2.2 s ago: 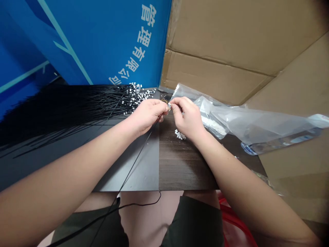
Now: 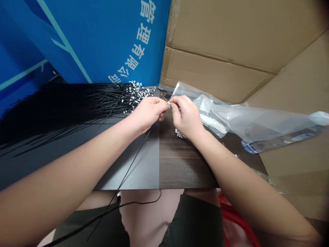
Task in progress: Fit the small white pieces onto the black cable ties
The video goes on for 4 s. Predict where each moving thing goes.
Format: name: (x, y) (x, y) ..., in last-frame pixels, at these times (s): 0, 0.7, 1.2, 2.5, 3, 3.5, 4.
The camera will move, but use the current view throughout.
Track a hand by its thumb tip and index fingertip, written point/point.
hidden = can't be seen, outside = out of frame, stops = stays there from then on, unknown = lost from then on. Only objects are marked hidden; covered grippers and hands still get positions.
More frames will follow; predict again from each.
left hand: (170, 108)/(165, 112) (148, 91)/(142, 94) (160, 100)/(159, 101) (172, 109)/(172, 105) (160, 97)/(159, 98) (161, 108)/(162, 108) (162, 109)/(164, 108)
right hand: (173, 105)/(169, 107) (188, 94)/(184, 90) (183, 112)/(182, 114) (171, 103)/(175, 108) (175, 98)/(175, 101) (165, 96)/(166, 96) (166, 96)/(167, 97)

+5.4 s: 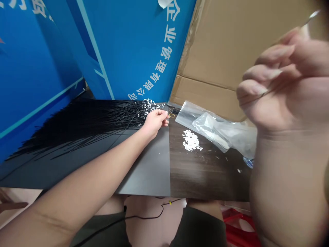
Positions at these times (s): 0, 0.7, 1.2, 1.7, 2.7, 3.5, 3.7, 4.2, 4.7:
black cable tie: (254, 100) (200, 177) (200, 180) (202, 182) (201, 179) stops
left hand: (168, 113)/(167, 115) (184, 119)/(180, 121) (185, 121)/(181, 122) (182, 120)/(179, 120) (182, 121)/(181, 122) stops
right hand: (282, 40)/(233, 67) (181, 123)/(180, 128) (179, 124)/(179, 128) (179, 125)/(181, 127) stops

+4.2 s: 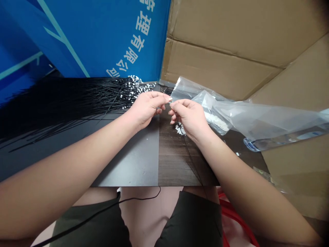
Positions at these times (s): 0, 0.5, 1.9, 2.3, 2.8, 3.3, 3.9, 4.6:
black cable tie: (194, 165) (194, 166) (195, 166) (191, 166) (186, 168) (170, 168) (164, 169) (142, 175)
small white plastic piece: (170, 100) (171, 100) (171, 99) (172, 100) (172, 100) (172, 102) (171, 104) (173, 107)
left hand: (172, 101)/(169, 101) (173, 102)/(171, 103) (172, 102)/(171, 102) (173, 104)/(169, 106) (176, 106)/(173, 107) (173, 105)/(170, 110) (170, 106)/(169, 111) (169, 110)/(168, 112)
right hand: (170, 104)/(172, 107) (170, 104)/(171, 107) (171, 101)/(172, 105) (172, 103)/(168, 104) (174, 100)/(173, 100) (174, 101)/(172, 103) (174, 104)/(172, 108) (174, 109)/(175, 113)

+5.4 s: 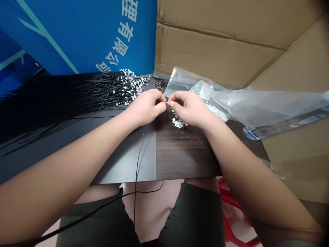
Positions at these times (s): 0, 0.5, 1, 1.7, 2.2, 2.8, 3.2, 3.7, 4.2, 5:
black cable tie: (137, 168) (136, 167) (129, 163) (130, 163) (129, 163) (129, 164) (129, 164) (129, 159) (126, 151) hidden
left hand: (164, 105)/(164, 108) (166, 105)/(165, 107) (166, 104)/(165, 107) (166, 104)/(165, 106) (166, 107)/(164, 109) (166, 107)/(164, 110) (166, 107)/(164, 110) (164, 105)/(163, 107) (163, 107)/(159, 113) (180, 113)/(168, 121)
right hand: (171, 104)/(170, 108) (170, 101)/(171, 105) (170, 102)/(170, 105) (170, 102)/(171, 105) (171, 105)/(171, 109) (171, 104)/(170, 108) (171, 104)/(170, 109) (170, 98)/(170, 103) (183, 84)/(183, 90) (170, 89)/(168, 92)

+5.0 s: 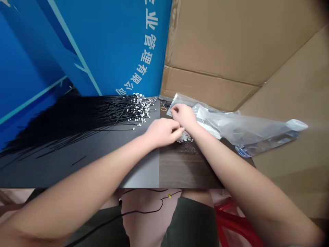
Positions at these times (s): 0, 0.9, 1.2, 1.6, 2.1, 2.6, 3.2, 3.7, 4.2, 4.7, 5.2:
black cable tie: hidden (170, 93) (183, 117) (199, 148) (192, 159) (191, 155) (188, 162) (185, 162) (188, 166) (191, 170) (189, 168)
left hand: (181, 130)/(171, 136) (175, 119)/(166, 128) (169, 122)/(168, 124) (174, 135)/(176, 133) (180, 141)/(180, 138) (181, 133)/(176, 130) (174, 117)/(171, 114) (172, 115)/(170, 112) (172, 116)/(172, 114) (172, 119)/(173, 117) (173, 119)/(172, 117)
right hand: (173, 109)/(171, 111) (177, 62)/(169, 69) unknown

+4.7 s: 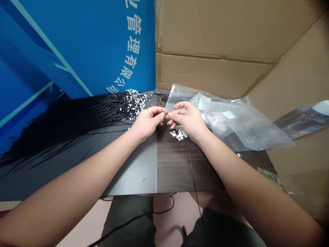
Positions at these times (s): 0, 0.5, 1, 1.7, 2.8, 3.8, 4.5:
black cable tie: (193, 172) (191, 170) (195, 171) (200, 169) (200, 167) (201, 166) (199, 165)
left hand: (168, 115)/(169, 113) (169, 115)/(169, 113) (168, 115)/(165, 111) (170, 115)/(165, 111) (170, 111)/(166, 116) (165, 111)/(162, 116) (165, 111)/(162, 117)
right hand: (166, 115)/(175, 108) (164, 112)/(172, 111) (168, 114)/(169, 117) (166, 115)/(165, 114) (168, 113)/(171, 116) (171, 109)/(172, 111) (172, 113)/(170, 117)

